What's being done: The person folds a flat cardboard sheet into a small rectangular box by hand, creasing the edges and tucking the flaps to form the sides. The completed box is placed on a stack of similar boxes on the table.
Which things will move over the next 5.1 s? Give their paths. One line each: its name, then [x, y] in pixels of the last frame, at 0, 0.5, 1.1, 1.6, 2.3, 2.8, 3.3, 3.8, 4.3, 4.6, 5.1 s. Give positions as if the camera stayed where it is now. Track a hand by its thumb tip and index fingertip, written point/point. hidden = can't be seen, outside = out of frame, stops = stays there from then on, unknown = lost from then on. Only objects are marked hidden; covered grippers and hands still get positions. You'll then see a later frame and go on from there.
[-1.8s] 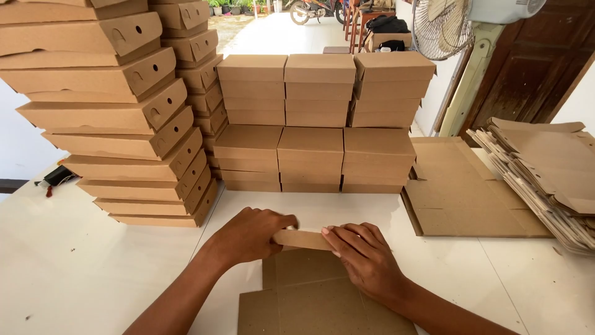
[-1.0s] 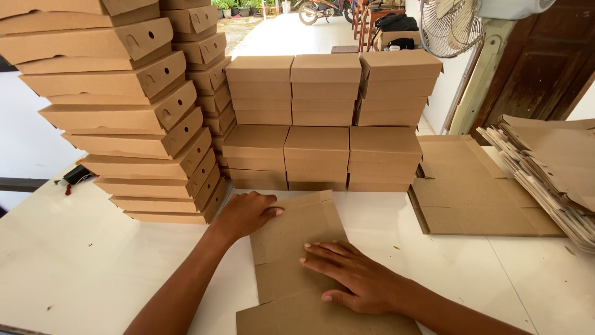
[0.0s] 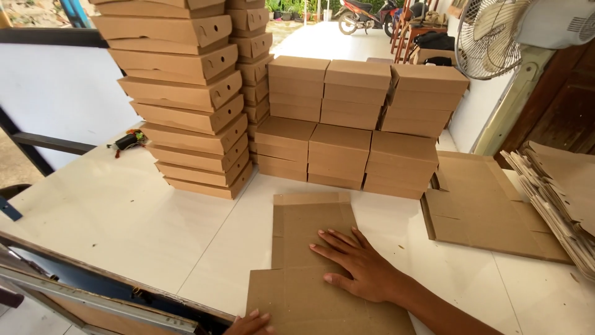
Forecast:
brown cardboard box blank: [321, 277] [325, 265] [324, 267] [322, 266] [320, 266] [325, 264] [327, 270] [326, 275] [328, 276] [318, 274] [320, 272]
left hand: outside/[272, 326] [281, 307]/[284, 290] [330, 332]/[333, 295] outside/[303, 303] [308, 315]/[273, 256] [278, 284]/[256, 236] [319, 298]/[306, 251] [320, 301]/[309, 260] [290, 309]/[296, 279] [284, 281]/[266, 249] [308, 270]/[300, 238]
right hand: [325, 275]/[311, 246] [328, 258]/[325, 230] [330, 261]/[330, 230] [329, 262]/[329, 230] [328, 265]/[327, 232] [327, 264]/[327, 233] [326, 263]/[326, 232] [326, 264]/[323, 235] [326, 265]/[321, 236] [319, 274]/[312, 241] [320, 278]/[313, 245]

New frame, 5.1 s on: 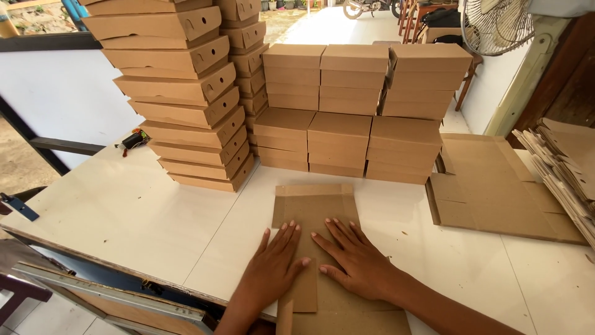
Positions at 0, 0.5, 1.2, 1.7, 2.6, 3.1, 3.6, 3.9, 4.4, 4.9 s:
left hand: [308, 259]/[299, 227] [300, 260]/[300, 231] [287, 213]/[296, 184] [287, 191]/[283, 182] [287, 219]/[284, 205] [282, 245]/[299, 210] [294, 214]/[302, 198] [298, 202]/[292, 197] [302, 211]/[308, 198] [301, 221]/[316, 197]
right hand: [320, 267]/[313, 234] [320, 270]/[309, 237] [320, 272]/[309, 238] [318, 269]/[307, 237] [320, 277]/[310, 243] stops

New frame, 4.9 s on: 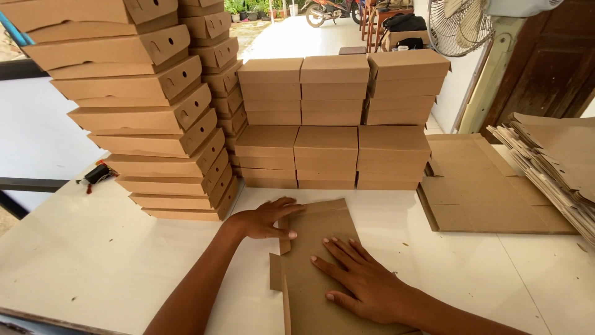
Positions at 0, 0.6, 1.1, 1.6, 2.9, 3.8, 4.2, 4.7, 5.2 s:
brown cardboard box blank: [325, 272] [307, 278] [302, 288] [298, 286] [314, 276] [317, 272] stops
left hand: [296, 235]/[306, 208] [312, 229]/[319, 206] [307, 225]/[321, 202] [308, 213]/[305, 213] [293, 197]/[297, 184] [326, 224]/[335, 208] [328, 232]/[338, 220] [320, 224]/[323, 223] [324, 223]/[330, 216]
right hand: [326, 294]/[311, 258] [314, 323]/[293, 283] [314, 323]/[291, 292] [315, 306]/[299, 284] [335, 264]/[333, 231] [340, 261]/[324, 234] [338, 263]/[323, 238] [333, 262]/[329, 233] [334, 265]/[329, 240]

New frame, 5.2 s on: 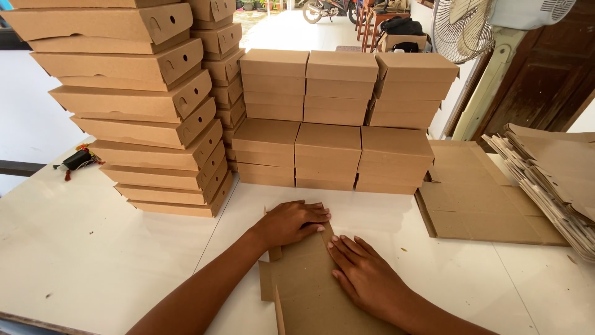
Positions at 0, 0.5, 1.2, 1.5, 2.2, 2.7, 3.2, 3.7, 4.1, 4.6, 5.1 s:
left hand: [322, 228]/[329, 220] [324, 224]/[324, 221] [318, 222]/[316, 220] [318, 223]/[320, 217] [321, 232]/[333, 215] [321, 231]/[333, 215] [319, 230]/[333, 217] [304, 225]/[330, 237] [321, 238]/[323, 241] [325, 239]/[326, 234] [324, 238]/[324, 234]
right hand: [332, 272]/[327, 245] [339, 261]/[335, 226] [348, 245]/[360, 248] [348, 249]/[356, 250] [333, 270]/[322, 265] [329, 289]/[326, 252] [362, 294]/[381, 289] [361, 293]/[370, 268] [384, 313]/[367, 264] [345, 254]/[351, 256] [344, 292]/[323, 241]

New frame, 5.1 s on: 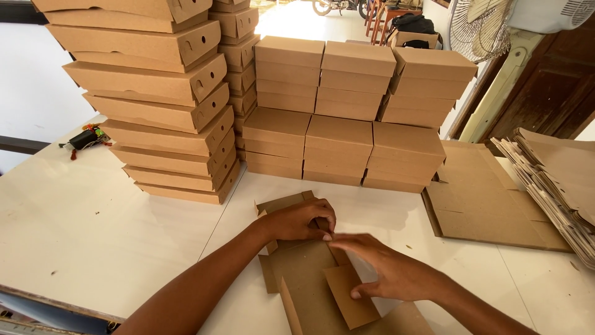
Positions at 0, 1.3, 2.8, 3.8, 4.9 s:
left hand: [330, 238]/[331, 234] [329, 235]/[333, 233] [342, 251]/[340, 243] [343, 256]/[343, 252] [343, 256]/[343, 252]
right hand: [350, 296]/[330, 242] [324, 291]/[315, 251] [334, 295]/[322, 288] stops

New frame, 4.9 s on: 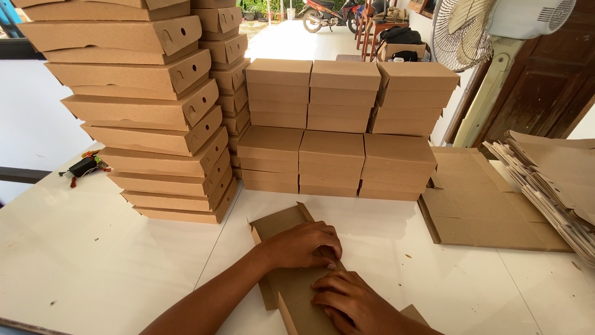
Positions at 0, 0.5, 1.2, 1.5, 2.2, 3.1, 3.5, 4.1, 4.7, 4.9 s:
left hand: [335, 266]/[335, 262] [335, 266]/[334, 262] [335, 265]/[334, 261] [335, 265]/[334, 261] [335, 263]/[334, 259] [335, 259]/[333, 257] [335, 259]/[334, 257] [328, 267]/[341, 263] [326, 241]/[329, 248] [323, 236]/[327, 242]
right hand: [324, 306]/[313, 302] [323, 307]/[312, 304] [322, 306]/[311, 303] [324, 305]/[312, 302] [323, 304]/[312, 300] [324, 303]/[312, 300] [324, 303]/[313, 300] [325, 302]/[311, 300] [327, 304]/[310, 291] [348, 304]/[334, 273]

